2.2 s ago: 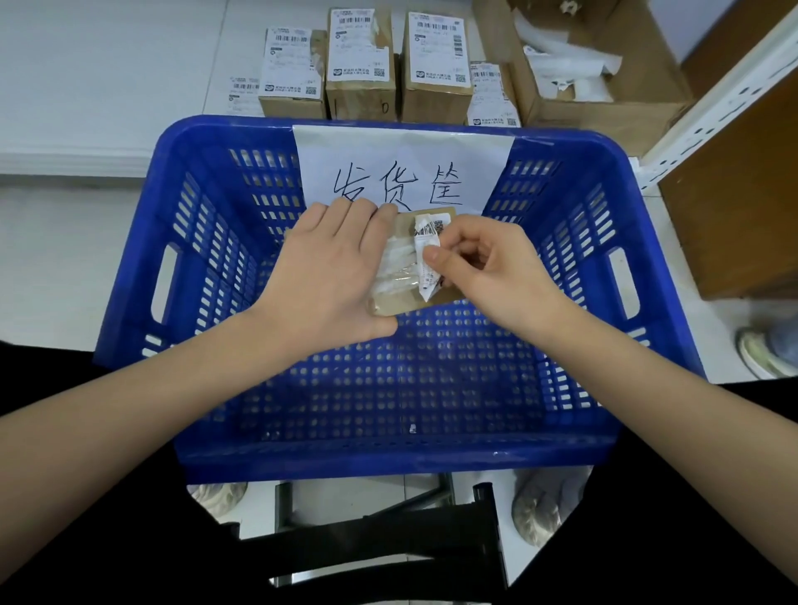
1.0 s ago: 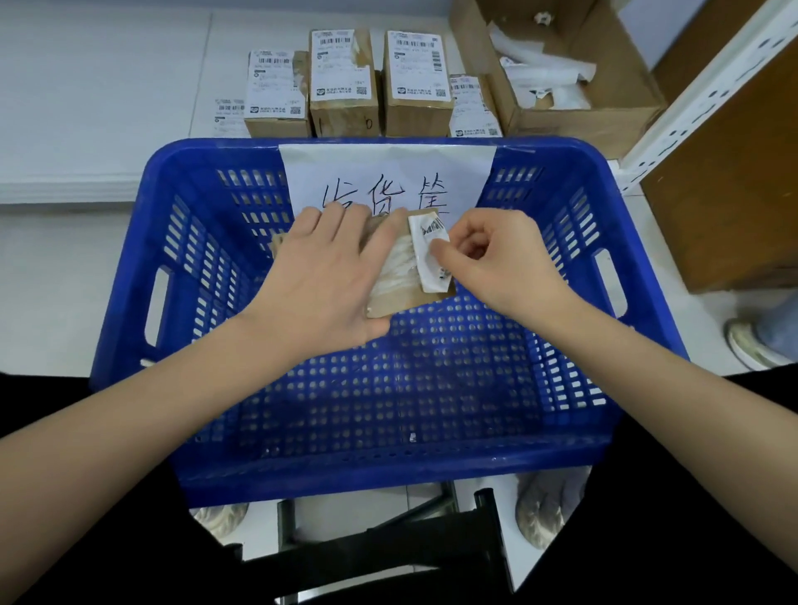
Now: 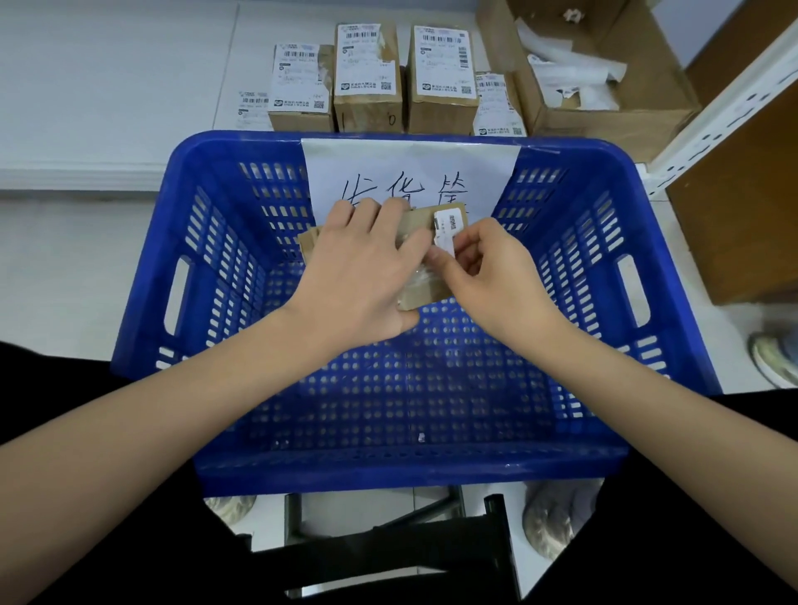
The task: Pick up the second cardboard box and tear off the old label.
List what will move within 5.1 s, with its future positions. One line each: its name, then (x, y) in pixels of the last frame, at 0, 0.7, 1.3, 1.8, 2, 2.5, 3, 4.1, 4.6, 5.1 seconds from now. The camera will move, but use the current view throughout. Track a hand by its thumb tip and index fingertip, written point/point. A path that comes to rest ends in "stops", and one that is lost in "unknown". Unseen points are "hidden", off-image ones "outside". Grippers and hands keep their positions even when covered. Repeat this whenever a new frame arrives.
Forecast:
small taped cardboard box: (385, 263) (384, 266) (385, 268) (396, 257) (397, 257) (391, 247) (389, 259) (371, 251) (372, 236) (370, 254)
torn old shipping label: (446, 234) (441, 243) (442, 240) (456, 243) (462, 239) (468, 229) (460, 233) (444, 239) (460, 227) (452, 237)
left hand: (394, 316)/(388, 255) (391, 322)/(381, 264) (401, 318)/(387, 249) (412, 304)/(401, 226) (413, 306)/(402, 226) (408, 302)/(393, 222) (399, 314)/(400, 225) (397, 297)/(398, 207) (409, 277)/(411, 185) (398, 294)/(400, 208)
right hand: (423, 245)/(450, 250) (433, 265)/(452, 277) (433, 246)/(449, 252) (451, 232)/(461, 247) (457, 228)/(467, 242) (467, 217)/(474, 231) (467, 222)/(478, 236) (440, 243)/(450, 255) (456, 233)/(474, 246) (444, 225)/(457, 236)

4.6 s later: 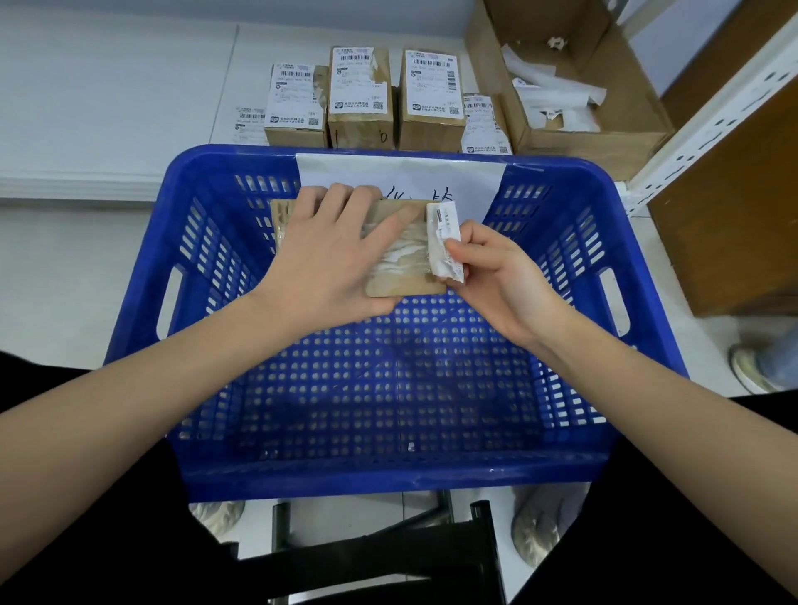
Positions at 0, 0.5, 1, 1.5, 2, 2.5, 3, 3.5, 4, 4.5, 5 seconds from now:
small taped cardboard box: (362, 247) (360, 265) (362, 263) (361, 255) (357, 259) (353, 256) (357, 269) (357, 263) (350, 255) (347, 257) (368, 270)
torn old shipping label: (445, 240) (438, 249) (451, 252) (461, 243) (450, 243) (442, 259) (426, 270) (420, 257) (418, 255) (431, 249) (445, 250)
left hand: (397, 287)/(399, 200) (386, 304)/(389, 221) (387, 299)/(393, 222) (402, 288)/(394, 210) (387, 304)/(388, 220) (387, 292)/(386, 210) (386, 314)/(386, 228) (392, 304)/(379, 227) (380, 298)/(370, 216) (381, 302)/(377, 216) (393, 321)/(392, 233)
right hand: (441, 246)/(458, 258) (430, 238)/(443, 249) (447, 244)/(458, 260) (466, 240)/(462, 248) (451, 239)/(439, 242) (439, 252)/(449, 255) (434, 258)/(454, 277) (456, 287)/(439, 272) (421, 276)/(427, 263) (430, 263)/(421, 259) (445, 240)/(438, 239)

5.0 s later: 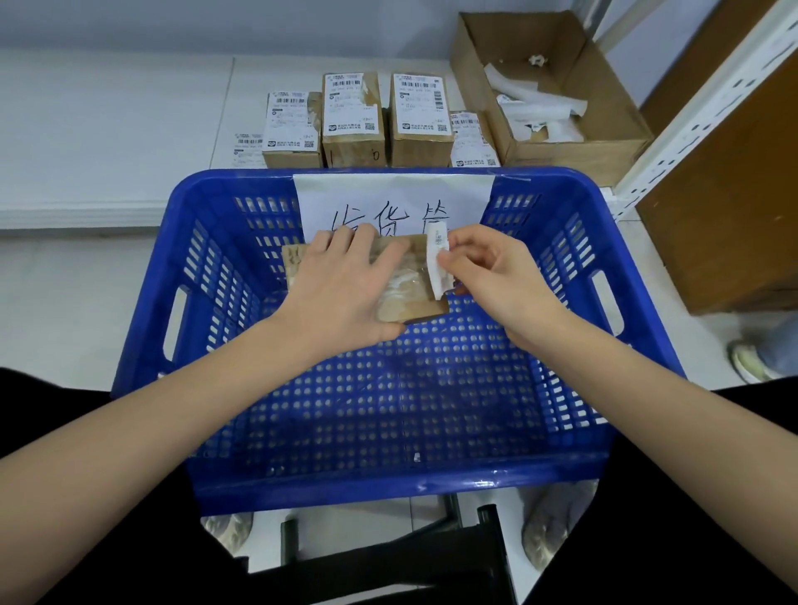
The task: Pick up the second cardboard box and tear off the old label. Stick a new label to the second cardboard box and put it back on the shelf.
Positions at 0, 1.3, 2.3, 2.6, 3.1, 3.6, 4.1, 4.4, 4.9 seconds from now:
small taped cardboard box: (367, 282) (465, 140) (502, 72) (486, 76) (489, 97) (460, 117) (389, 137) (353, 110) (282, 74)
torn old shipping label: (439, 258) (574, 138) (548, 130) (543, 133) hidden hidden hidden hidden hidden
left hand: (392, 329)/(388, 245) (497, 177)/(492, 95) (529, 105)/(534, 26) (515, 112)/(517, 33) (519, 136)/(511, 54) (451, 165)/(441, 71) (373, 176)/(382, 75) (305, 159)/(286, 29) (234, 142)/(205, 89)
right hand: (438, 250)/(432, 249) (580, 131)/(576, 118) (555, 123)/(552, 124) (566, 105)/(564, 91) (514, 141)/(530, 38) (506, 155)/(504, 63) (416, 184)/(389, 89) (362, 165)/(359, 70) (275, 115)/(300, 45)

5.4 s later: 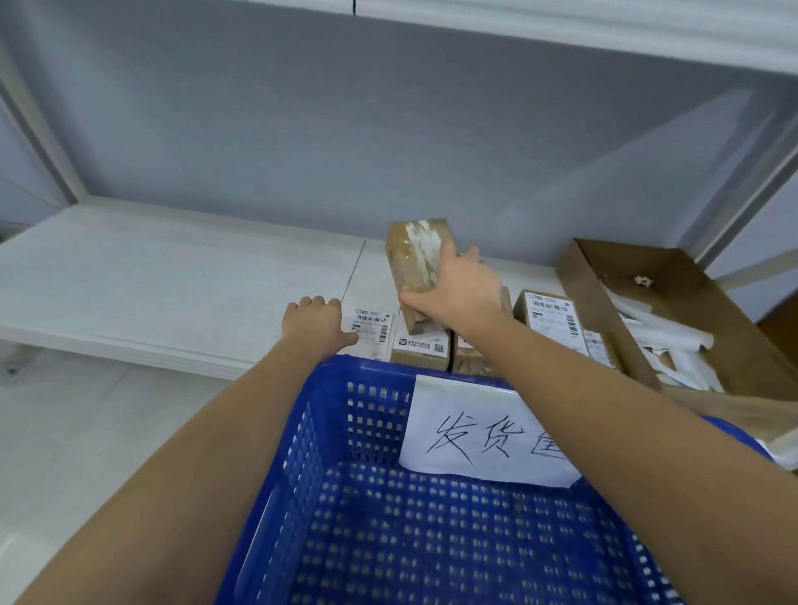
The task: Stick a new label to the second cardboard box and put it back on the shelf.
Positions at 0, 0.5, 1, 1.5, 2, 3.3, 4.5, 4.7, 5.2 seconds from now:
small taped cardboard box: (424, 271) (420, 273) (414, 277) (423, 268) (443, 318) outside (568, 589) (571, 594) outside
new white shipping label: (368, 334) (368, 334) (360, 332) (353, 296) (365, 304) (574, 553) (561, 520) (548, 526) (563, 543)
left hand: (355, 329)/(333, 307) (367, 345)/(341, 330) (346, 348)/(335, 333) (340, 311)/(336, 309) (350, 324)/(343, 332) (546, 589)/(537, 586) (535, 555)/(530, 545) (541, 573)/(501, 522) outside/(591, 564)
right hand: (401, 290)/(442, 253) (397, 285)/(437, 249) (390, 294)/(431, 257) (399, 283)/(442, 250) (408, 340)/(470, 279) outside/(611, 535) outside/(597, 588) (614, 601)/(597, 590) (607, 601)/(595, 592)

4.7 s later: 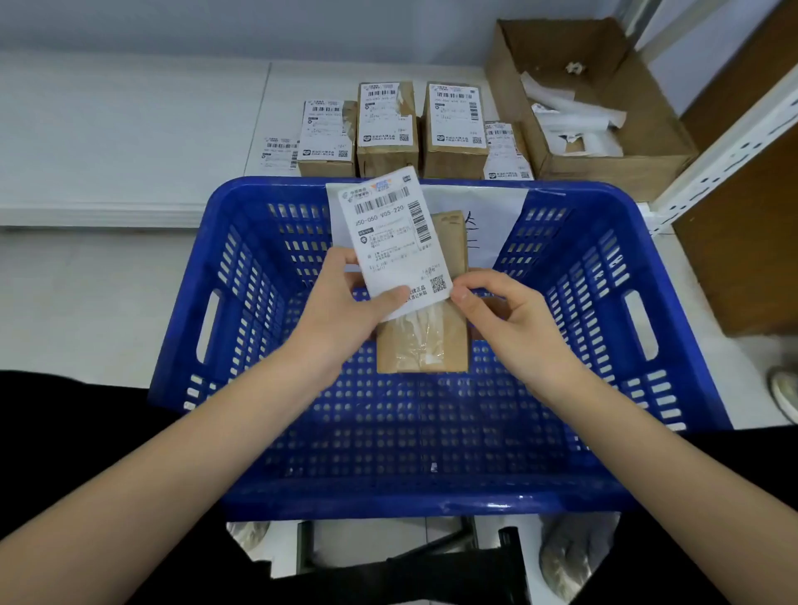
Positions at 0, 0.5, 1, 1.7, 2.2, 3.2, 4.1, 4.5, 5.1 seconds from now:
small taped cardboard box: (423, 293) (421, 297) (422, 296) (422, 300) (424, 309) (421, 309) (424, 321) (425, 318) (431, 323)
new white shipping label: (395, 243) (399, 246) (400, 246) (396, 251) (403, 257) (401, 257) (415, 268) (416, 265) (431, 268)
translucent label backing paper: hidden hidden hidden hidden hidden (429, 303) (425, 332) (427, 323) (427, 325)
left hand: (403, 286)/(375, 261) (438, 300)/(438, 272) (435, 299)/(437, 268) (436, 296)/(433, 288) (425, 291)/(421, 296) (412, 291)/(427, 279) (428, 314)/(436, 311) (420, 306)/(424, 302) (416, 304)/(439, 299)
right hand: (452, 290)/(441, 287) (445, 290)/(434, 284) (443, 294)/(432, 283) (437, 299)/(431, 293) (436, 295)/(430, 300) (434, 300)/(427, 299) (428, 309)/(422, 311) (434, 305)/(430, 305) (434, 295)/(427, 303)

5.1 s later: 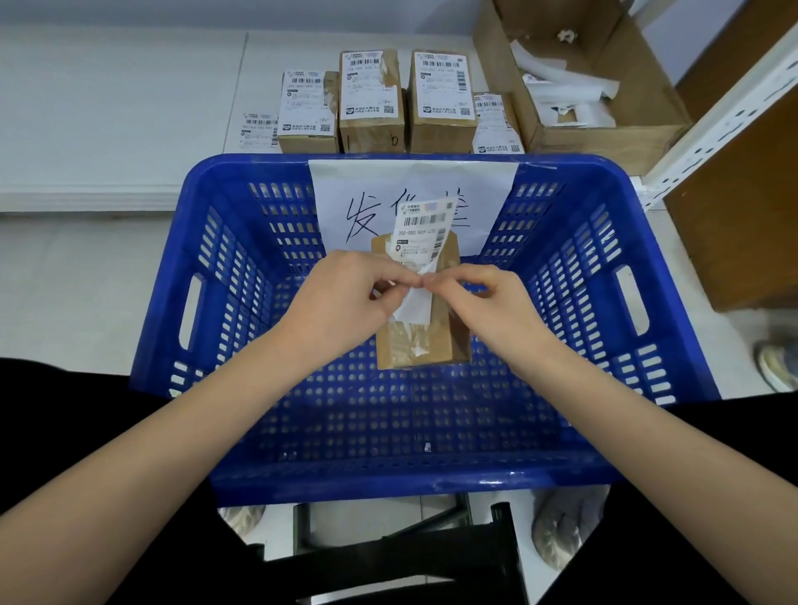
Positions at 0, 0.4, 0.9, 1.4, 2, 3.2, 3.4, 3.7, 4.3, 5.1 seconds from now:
small taped cardboard box: (419, 301) (419, 300) (410, 312) (415, 307) (418, 300) (462, 258) (478, 246) (490, 238) (440, 272) (418, 255)
new white shipping label: (418, 243) (422, 244) (405, 251) (406, 242) (416, 243) (385, 219) (379, 215) (373, 204) (390, 184) (409, 188)
translucent label backing paper: (415, 303) (419, 303) (400, 313) (404, 307) (413, 298) (456, 235) (470, 227) (488, 218) (450, 239) (452, 237)
left hand: (404, 282)/(427, 276) (411, 287)/(430, 279) (415, 277)/(382, 284) (412, 272)/(409, 271) (411, 264)/(411, 263) (357, 210)/(357, 216) (348, 202)/(349, 208) (336, 196)/(338, 199) (351, 196)/(360, 204) (363, 192)/(354, 170)
right hand: (421, 272)/(414, 280) (431, 273)/(419, 280) (411, 289)/(408, 287) (415, 275)/(410, 288) (428, 272)/(421, 282) (484, 235)/(476, 239) (502, 225)/(494, 226) (519, 216)/(513, 214) (479, 249)/(460, 250) (470, 253)/(454, 261)

